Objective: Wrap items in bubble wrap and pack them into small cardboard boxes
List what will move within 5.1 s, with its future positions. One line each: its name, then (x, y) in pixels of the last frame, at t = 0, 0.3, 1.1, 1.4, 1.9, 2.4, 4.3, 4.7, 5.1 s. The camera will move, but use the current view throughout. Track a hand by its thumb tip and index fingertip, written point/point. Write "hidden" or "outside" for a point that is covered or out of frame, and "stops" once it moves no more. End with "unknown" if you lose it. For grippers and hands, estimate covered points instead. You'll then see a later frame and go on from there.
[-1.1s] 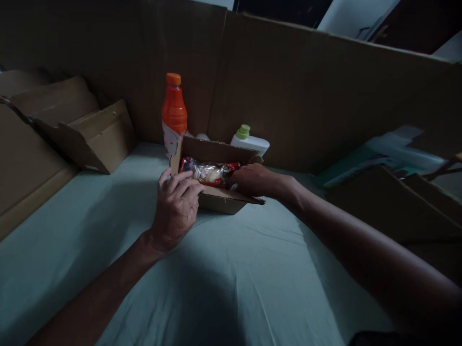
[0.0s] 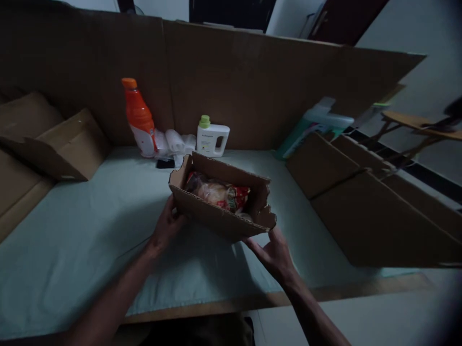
small cardboard box with a clear and red snack bag: (220, 200) (229, 197) (313, 170) (311, 168) (306, 167) (293, 165) stops
small cardboard box with red packets: (69, 147) (69, 147) (69, 147) (69, 147) (69, 147) (69, 147) (175, 185) (178, 187) (172, 184)
bubble wrap strip: hidden hidden hidden hidden hidden (175, 138) (175, 138) (176, 140) (224, 150)
left hand: (194, 213)/(185, 190) (200, 209)/(192, 189) (213, 221)/(213, 208) (213, 223)/(215, 212) (214, 227)/(218, 215) (213, 272)/(220, 250) (143, 212)/(139, 197) (140, 216)/(142, 209) (140, 215)/(140, 209)
right hand: (246, 236)/(254, 216) (244, 240)/(266, 196) (296, 201)/(320, 192) (269, 189)/(283, 172) (265, 177)/(273, 164) (197, 204)/(193, 196) (208, 184)/(205, 189) (183, 139)/(179, 138) (230, 151)/(231, 154)

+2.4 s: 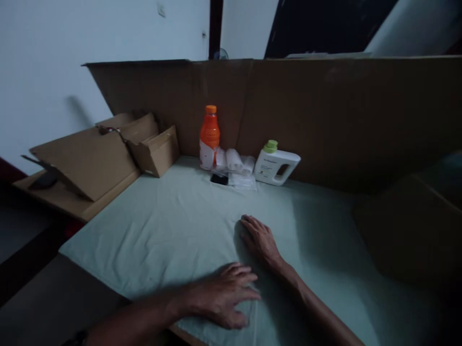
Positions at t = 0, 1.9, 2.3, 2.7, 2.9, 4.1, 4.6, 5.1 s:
small cardboard box with red packets: (157, 151) (224, 204) (226, 207) (223, 203) (219, 202) (222, 198) stops
bubble wrap strip: (234, 160) (234, 160) (234, 160) (288, 182) (281, 224) (290, 266) (197, 302) (197, 309)
left hand: (249, 327)/(262, 302) (191, 221)/(190, 206) (187, 224)/(189, 217) (187, 223)/(188, 217) (188, 223)/(187, 216) (178, 218)/(178, 206) (192, 286)/(197, 272) (181, 322)/(190, 301)
right hand: (241, 232)/(238, 221) (260, 215)/(255, 219) (240, 161)/(237, 159) (297, 186)/(297, 188) (302, 230)/(307, 230) (296, 267)/(296, 268) (226, 256)/(228, 246) (231, 250)/(231, 235)

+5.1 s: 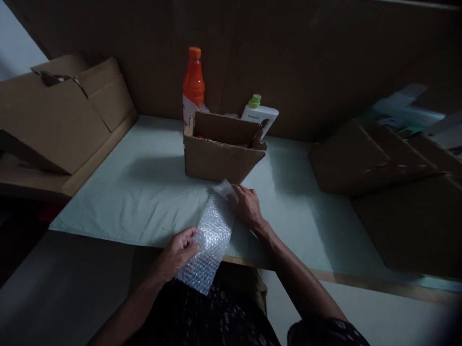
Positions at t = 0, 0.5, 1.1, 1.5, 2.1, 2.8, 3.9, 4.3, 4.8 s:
bubble wrap strip: (209, 240) (205, 255) (207, 260) (208, 252) (208, 252) (213, 223) (212, 222) (215, 210) (214, 208)
left hand: (204, 245)/(205, 235) (196, 260)/(199, 251) (199, 274)/(207, 266) (185, 192)/(179, 178) (198, 180)/(194, 164) (205, 233)/(212, 222) (222, 199)/(222, 182) (204, 234)/(203, 214) (204, 228)/(204, 211)
right hand: (229, 196)/(227, 186) (230, 195)/(228, 195) (221, 193)/(220, 182) (240, 183)/(244, 173) (246, 172)/(246, 165) (238, 198)/(232, 186) (225, 269)/(214, 262) (227, 232)/(224, 222) (226, 247)/(219, 237)

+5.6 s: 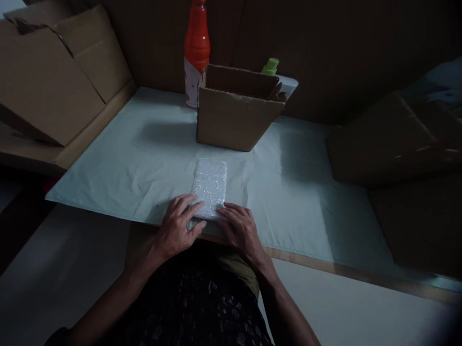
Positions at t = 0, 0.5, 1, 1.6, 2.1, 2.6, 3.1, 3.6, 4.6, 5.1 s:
small cardboard box with red packets: (237, 110) (237, 110) (237, 110) (237, 110) (237, 110) (244, 109) (236, 135) (226, 170) (227, 152) (228, 138)
bubble wrap strip: (209, 190) (208, 192) (211, 201) (210, 212) (216, 211) (230, 205) (278, 220) (282, 145) hidden hidden
left hand: (201, 217)/(205, 204) (200, 210)/(202, 195) (197, 205)/(200, 194) (207, 216)/(207, 206) (212, 214)/(206, 207) (231, 116)/(240, 85) (210, 143)/(221, 145) (192, 190)/(208, 186) (172, 187)/(158, 157) (197, 171)/(183, 143)
right hand: (220, 219)/(214, 212) (217, 218)/(213, 208) (218, 220)/(217, 204) (224, 215)/(225, 202) (225, 216)/(227, 206) (241, 209)/(242, 206) (299, 218)/(293, 212) (293, 150)/(290, 133) (314, 148)/(307, 142) (249, 178)/(250, 171)

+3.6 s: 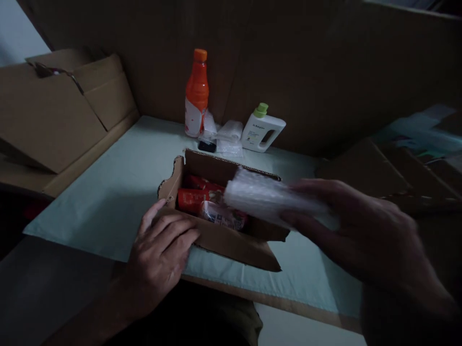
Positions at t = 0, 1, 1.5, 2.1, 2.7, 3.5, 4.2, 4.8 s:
small cardboard box with red packets: (220, 211) (221, 196) (221, 178) (411, 289) outside (425, 265) stops
small cardboard box with a white carton: (47, 120) (47, 120) (47, 120) (47, 120) (47, 120) (47, 120) (40, 127) (210, 195)
left hand: (185, 236)/(202, 233) (164, 229)/(152, 201) (191, 208)/(179, 179) (320, 257)/(323, 219) (353, 311)/(361, 267) (236, 270)/(244, 249) (23, 123)/(12, 125) (164, 208)/(127, 173)
right hand: (285, 209)/(281, 189) (303, 201)/(297, 192) (244, 217)/(245, 208) (381, 331)/(384, 327) (365, 323)/(386, 312) (255, 258)/(250, 240) (222, 248)/(218, 240) (242, 238)/(250, 213)

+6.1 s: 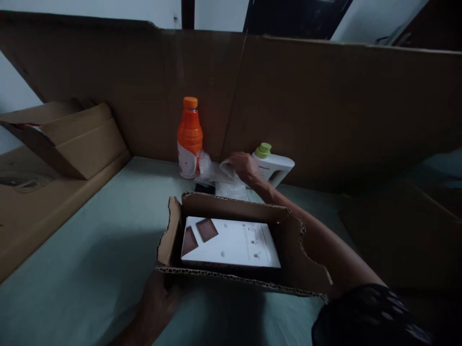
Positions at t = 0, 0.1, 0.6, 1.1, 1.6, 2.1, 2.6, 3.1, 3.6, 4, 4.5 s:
small cardboard box with a white carton: (235, 245) (233, 244) (221, 244) (220, 253) (231, 223) (235, 215) stops
bubble wrap strip: (231, 170) (240, 164) (337, 299) outside outside outside hidden hidden outside outside outside
left hand: (180, 276)/(182, 267) (179, 276)/(181, 267) (178, 276)/(176, 253) (184, 278)/(177, 244) (196, 243)/(192, 220) (190, 267)/(180, 236) outside outside outside outside outside
right hand: (230, 158)/(228, 160) (245, 149)/(239, 150) (364, 340)/(342, 325) (270, 314)/(269, 268) (261, 272)/(260, 234) (289, 308)/(284, 282) outside outside (254, 278)/(248, 253) (221, 316)/(216, 291) (222, 312)/(220, 280)

